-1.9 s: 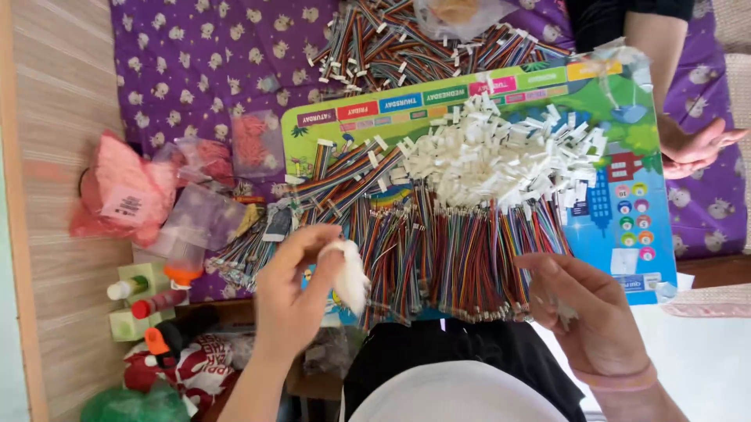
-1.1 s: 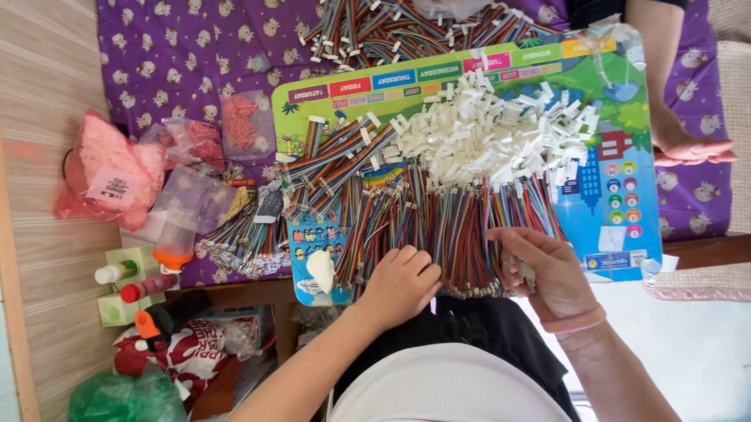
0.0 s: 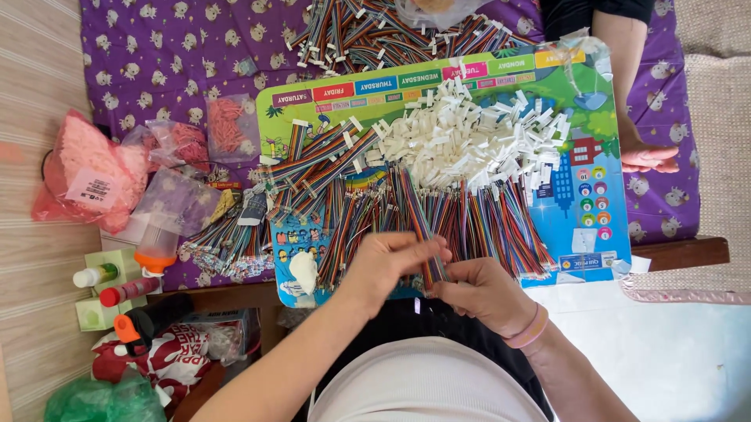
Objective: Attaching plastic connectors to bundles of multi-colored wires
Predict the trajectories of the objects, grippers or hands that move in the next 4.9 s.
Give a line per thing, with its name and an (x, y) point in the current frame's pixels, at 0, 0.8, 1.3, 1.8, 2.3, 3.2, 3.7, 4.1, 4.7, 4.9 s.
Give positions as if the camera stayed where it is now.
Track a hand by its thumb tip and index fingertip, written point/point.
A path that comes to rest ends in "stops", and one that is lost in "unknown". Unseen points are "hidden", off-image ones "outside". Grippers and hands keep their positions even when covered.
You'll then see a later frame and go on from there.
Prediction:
multi-colored wire bundle: (418, 229) (420, 276) (416, 284) (411, 287) (413, 284) (409, 285) (408, 285) (411, 251) (397, 282) (398, 278)
handful of white connectors: hidden hidden (470, 251) (470, 257) (472, 258) (469, 264) (469, 262) (478, 233) (473, 268) (478, 279)
left hand: (437, 241)/(444, 240) (456, 244)/(456, 248) (451, 254)/(457, 252) (447, 254)/(453, 252) (451, 253)/(455, 253) (441, 251)/(446, 253) (444, 246)/(448, 254) (441, 210)/(449, 212) (447, 274)/(447, 278) (445, 272)/(447, 278)
right hand: (433, 290)/(445, 306) (457, 216)/(449, 227) (457, 223)/(449, 230) (452, 223)/(444, 235) (452, 221)/(451, 241) (453, 220)/(449, 249) (451, 216)/(444, 231) (480, 209)/(456, 196) (462, 251)/(448, 236) (456, 262)/(443, 249)

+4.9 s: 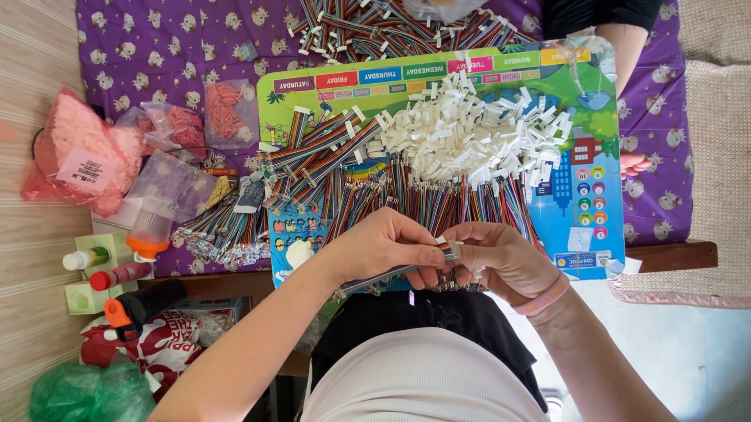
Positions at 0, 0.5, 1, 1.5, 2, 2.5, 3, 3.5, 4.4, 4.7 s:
multi-colored wire bundle: (397, 270) (383, 266) (381, 265) (383, 263) (383, 268) (403, 250) (407, 244) (332, 141) stops
multi-colored wire bundle: hidden hidden hidden hidden hidden hidden hidden hidden (448, 224) (460, 207)
handful of white connectors: (476, 273) (477, 271) (480, 276) (484, 279) hidden hidden hidden (524, 244) hidden hidden
left hand: (446, 264)/(447, 270) (437, 266)/(434, 273) (432, 264)/(435, 270) (435, 262)/(441, 268) (433, 264)/(435, 274) (434, 253)/(433, 269) (427, 252)/(427, 270) (424, 222)/(408, 217) (442, 239)/(458, 248) (457, 243)/(450, 245)
right hand: (455, 255)/(442, 243) (465, 258)/(453, 245) (461, 262)/(450, 251) (456, 260)/(448, 253) (444, 261)/(444, 254) (450, 253)/(449, 247) (441, 249)/(439, 244) (506, 210)/(494, 218) (446, 271)/(439, 280) (449, 264)/(441, 271)

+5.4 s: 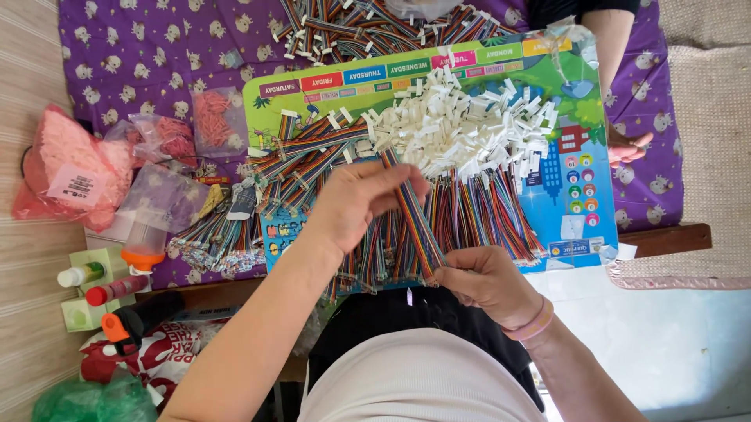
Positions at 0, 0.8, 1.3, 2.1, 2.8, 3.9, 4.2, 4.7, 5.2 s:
multi-colored wire bundle: (412, 217) (395, 257) (390, 265) (381, 259) (373, 262) (367, 265) stops
handful of white connectors: hidden (458, 240) (454, 245) (449, 240) (458, 255) (467, 268) (472, 268) (474, 270) (465, 255)
left hand: (410, 169)/(420, 176) (437, 232)/(440, 233) (434, 238)/(439, 239) (428, 231)/(430, 237) (425, 255)/(426, 261) (421, 266)/(417, 272) stops
right hand: (434, 274)/(437, 285) (439, 199)/(434, 214) (440, 206)/(437, 232) (432, 201)/(424, 215) (435, 248)/(423, 230) (447, 254)/(433, 245) (448, 256)/(436, 246) (446, 255)/(436, 245) (430, 261)/(428, 254)

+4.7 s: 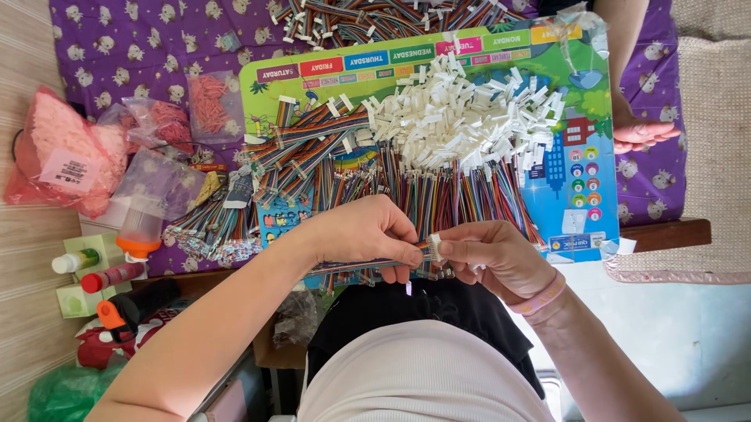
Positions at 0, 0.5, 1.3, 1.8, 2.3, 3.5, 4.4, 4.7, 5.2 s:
multi-colored wire bundle: (370, 263) (368, 263) (402, 232) (327, 156) stops
multi-colored wire bundle: hidden hidden hidden hidden (431, 229) (415, 205) (403, 264) stops
handful of white connectors: (475, 267) (466, 252) hidden hidden hidden hidden (463, 241) (464, 244) (465, 248)
white plastic connector: (435, 246) (428, 251) (440, 228) (371, 143) stops
left hand: (420, 260)/(421, 268) (420, 262)/(421, 268) (421, 232)/(415, 252) (370, 156)/(371, 140) (418, 239)/(411, 249) (435, 200)/(446, 204) (445, 232)/(450, 236) (440, 231)/(444, 234) (439, 231)/(445, 233)
right hand: (447, 251)/(436, 241) (430, 257)/(428, 251) (436, 233)/(435, 224) (473, 203)/(464, 206) (445, 246)/(453, 272) (433, 264)/(439, 273) (448, 202)/(447, 227) (455, 201)/(439, 220) (455, 213)/(447, 229)

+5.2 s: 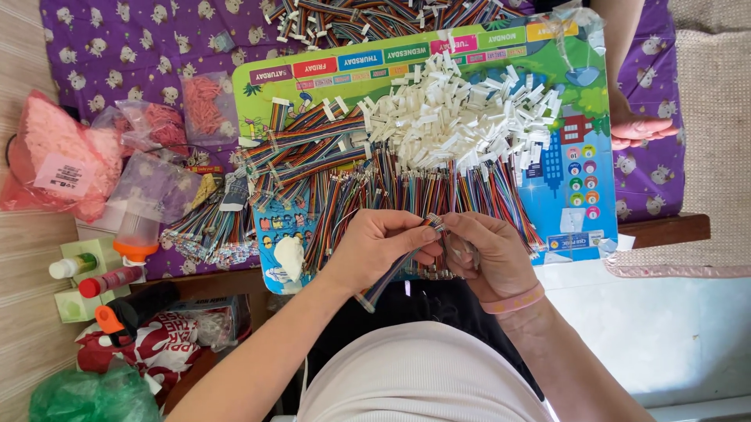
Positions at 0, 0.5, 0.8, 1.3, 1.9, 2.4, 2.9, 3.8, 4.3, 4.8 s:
multi-colored wire bundle: (397, 265) (391, 263) (385, 260) (383, 277) (383, 273) (373, 273) (370, 271) (374, 268) stops
handful of white connectors: (462, 252) (462, 250) (462, 246) (459, 245) (470, 268) (471, 274) stops
left hand: (435, 236)/(441, 237) (435, 236)/(438, 238) (425, 232)/(429, 234) (431, 265)/(435, 268) (436, 268)/(439, 269) (429, 276)/(432, 276) (426, 274)/(431, 273) (431, 271)/(434, 269) stops
right hand: (452, 217)/(444, 233) (452, 215)/(443, 229) (455, 241)/(438, 210) (439, 258)/(431, 233) (447, 253)/(438, 246) (453, 263)/(441, 253) (452, 264)/(438, 251) (454, 262)/(441, 247) (454, 261)/(441, 247) (452, 255)/(441, 250)

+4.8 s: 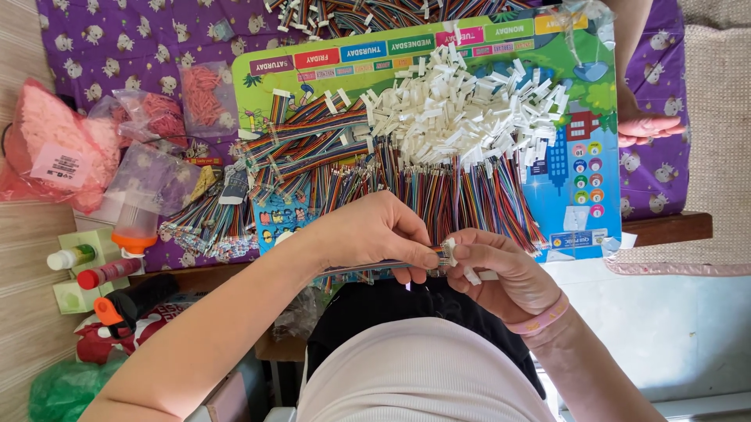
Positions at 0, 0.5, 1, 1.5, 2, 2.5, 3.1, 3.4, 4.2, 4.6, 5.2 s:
multi-colored wire bundle: (378, 264) (383, 265) (375, 265) (376, 263) (379, 264) (379, 259) (378, 263) (389, 253) (379, 224) (317, 141) (317, 141)
multi-colored wire bundle: hidden hidden hidden hidden hidden hidden hidden hidden hidden (441, 222) (443, 196)
handful of white connectors: (476, 275) (475, 269) (481, 276) (488, 281) (486, 278) (481, 252) (471, 254) (471, 251) (471, 253) hidden hidden
white plastic connector: (449, 250) (452, 242) (452, 250) (452, 252) (451, 251) (448, 245) (440, 250) (442, 245) (428, 209) (363, 124) (363, 124)
left hand: (437, 266)/(436, 266) (444, 260)/(443, 262) (438, 265)/(441, 267) (438, 264)/(443, 265) (436, 264)/(439, 267) (433, 256)/(439, 262) (431, 261)/(434, 269) (426, 254)/(429, 270) (408, 203)/(411, 209) (424, 221)/(406, 232) (449, 238)/(455, 239)
right hand: (456, 252)/(444, 246) (462, 242)/(446, 237) (463, 254)/(443, 239) (462, 258)/(445, 238) (459, 257)/(447, 248) (452, 253)/(446, 241) (440, 257)/(438, 250) (441, 256)/(440, 247) (444, 218)/(437, 217) (441, 251)/(438, 252) (439, 246)/(434, 257)

